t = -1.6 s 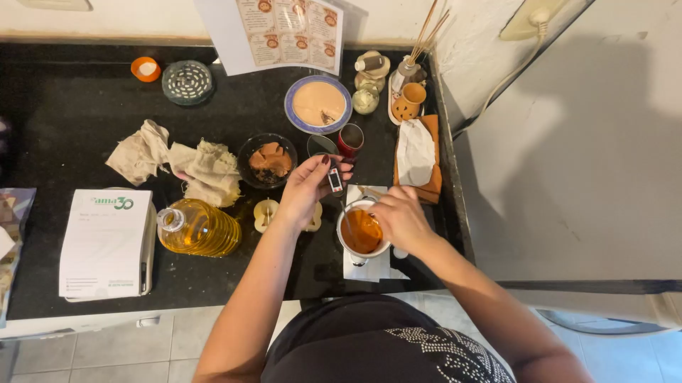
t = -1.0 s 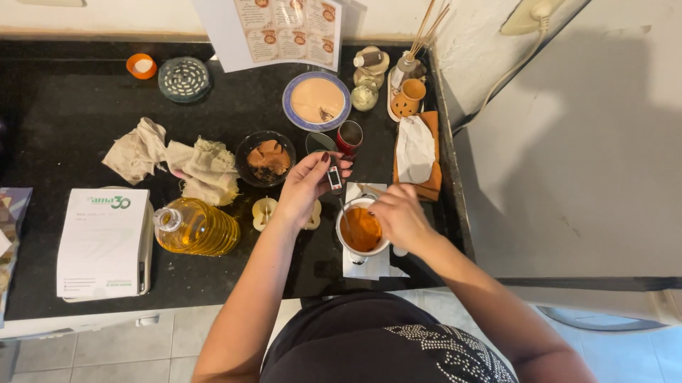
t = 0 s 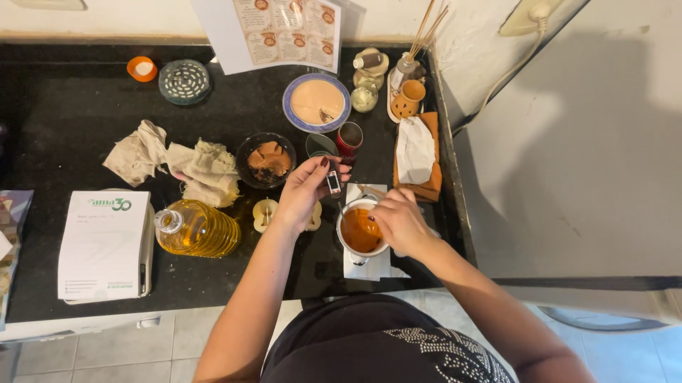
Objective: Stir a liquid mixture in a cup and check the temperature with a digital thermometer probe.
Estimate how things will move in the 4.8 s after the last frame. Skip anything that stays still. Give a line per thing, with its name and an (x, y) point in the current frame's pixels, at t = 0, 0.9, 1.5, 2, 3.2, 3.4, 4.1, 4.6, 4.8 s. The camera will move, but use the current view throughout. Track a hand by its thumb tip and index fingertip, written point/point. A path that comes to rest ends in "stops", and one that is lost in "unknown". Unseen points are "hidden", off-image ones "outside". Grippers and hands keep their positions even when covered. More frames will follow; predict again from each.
digital probe thermometer: (335, 187) (336, 188) (342, 189) (338, 192) (333, 202) (334, 201) (345, 191) (355, 191) (355, 189)
left hand: (323, 162)/(337, 160) (326, 164)/(341, 162) (331, 169)/(346, 166) (329, 168)/(343, 168) (324, 178)/(334, 175) (325, 178)/(337, 177) (337, 173)/(349, 172) (345, 167)/(358, 166) (347, 166)/(358, 166)
right hand: (376, 219)/(371, 216) (380, 223)/(379, 224) (371, 231)/(370, 234) (369, 217)/(364, 219) (358, 232)/(353, 230) (367, 220)/(362, 218) (373, 219)/(368, 218) (383, 214)/(380, 215) (392, 220)/(388, 222)

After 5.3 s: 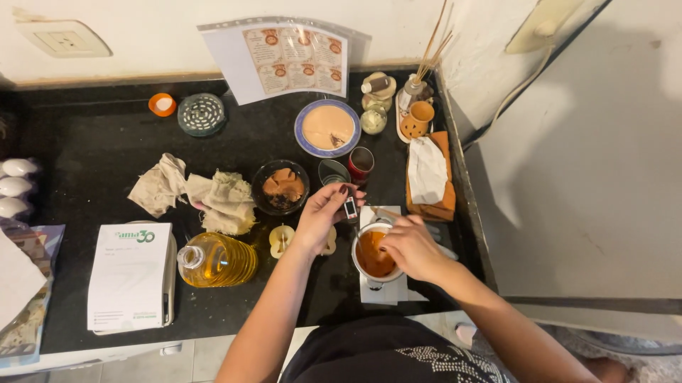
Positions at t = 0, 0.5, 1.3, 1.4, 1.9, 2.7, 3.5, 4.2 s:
right hand: (387, 249)/(382, 248) (383, 240)/(375, 241) (389, 234)/(381, 236) (379, 249)/(380, 253) (392, 235)/(381, 238) (391, 250)/(389, 254) (375, 241)/(372, 242) (389, 242)/(387, 249)

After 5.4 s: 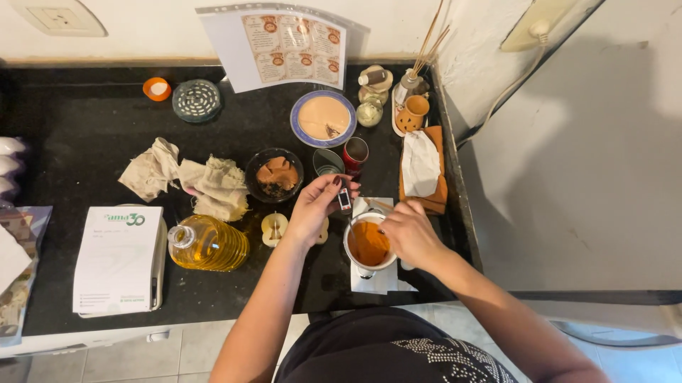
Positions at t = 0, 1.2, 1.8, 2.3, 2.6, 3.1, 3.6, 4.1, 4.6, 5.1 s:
wooden stirring stick: (379, 233) (378, 235) (369, 244) (369, 248) (379, 252) hidden hidden hidden hidden hidden
right hand: (387, 231)/(382, 231) (387, 235)/(383, 233) (376, 246)/(371, 245) (375, 246)/(372, 248) (381, 243)/(383, 251) (388, 243)/(383, 245) (380, 242)/(379, 242) (370, 239)/(368, 240) (377, 231)/(371, 231) (389, 246)/(382, 248)

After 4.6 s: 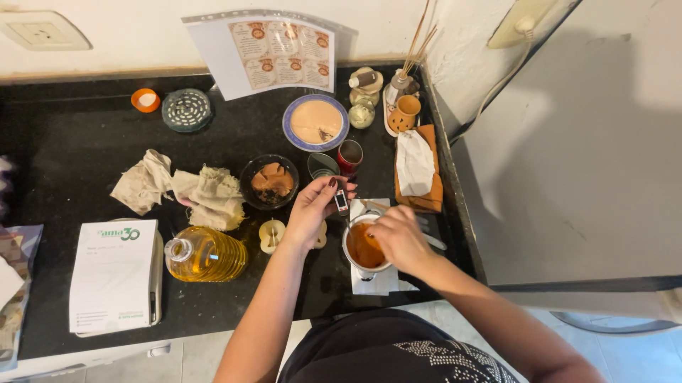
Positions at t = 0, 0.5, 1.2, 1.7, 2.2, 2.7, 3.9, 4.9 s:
right hand: (373, 232)/(368, 232) (386, 246)/(379, 249) (384, 234)/(378, 231) (383, 252)/(380, 251) (373, 229)/(365, 230) (390, 239)/(387, 242) (377, 246)/(375, 251) (404, 266)/(399, 259)

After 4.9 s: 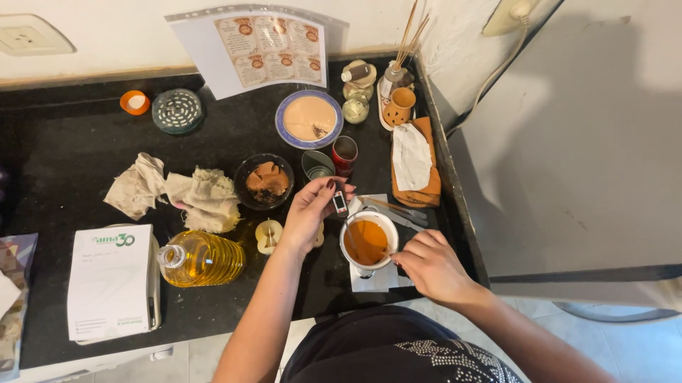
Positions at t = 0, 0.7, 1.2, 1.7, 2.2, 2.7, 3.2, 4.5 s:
digital probe thermometer: (340, 205) (346, 211) (345, 210) (342, 215) (353, 216) (403, 231) (424, 257) (413, 277)
white enamel mug: (368, 242) (368, 242) (368, 242) (368, 242) (368, 242) (368, 242) (362, 245) (331, 241)
wooden stirring stick: (386, 254) (384, 249) (391, 245) (398, 226) (396, 228) (392, 230) stops
left hand: (329, 185)/(342, 182) (334, 189)/(347, 185) (334, 188)/(347, 184) (331, 194)/(345, 189) (345, 200)/(356, 195) (336, 282)/(337, 277) (351, 277)/(360, 277) (324, 272)/(327, 275)
right hand: (401, 266)/(395, 258) (398, 254)/(394, 249) (407, 252)/(401, 247) (416, 235)/(412, 229) (399, 231)/(400, 210) (395, 241)/(392, 232) (419, 268)/(420, 250) (406, 284)/(404, 264)

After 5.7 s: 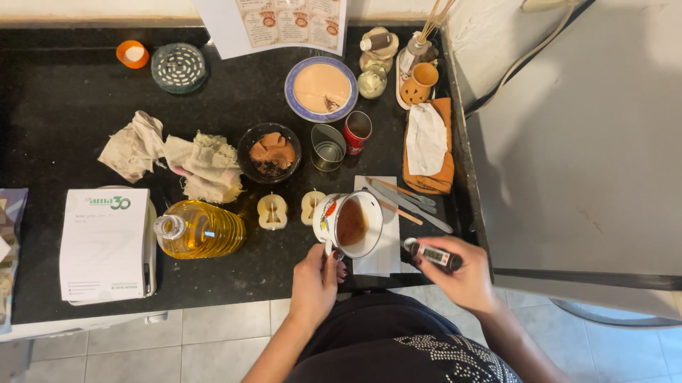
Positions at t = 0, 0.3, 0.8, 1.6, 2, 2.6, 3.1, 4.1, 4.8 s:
digital probe thermometer: (429, 254) (430, 259) (431, 260) (437, 256) (434, 260) (439, 252) (440, 254) (438, 261) (443, 262)
right hand: (422, 260)/(421, 241) (421, 265)/(420, 248) (423, 267)/(420, 250) (427, 262)/(427, 244) (426, 267)/(425, 250) (431, 258)/(433, 239) (431, 261)/(430, 241) (429, 268)/(429, 253) (432, 267)/(432, 250)

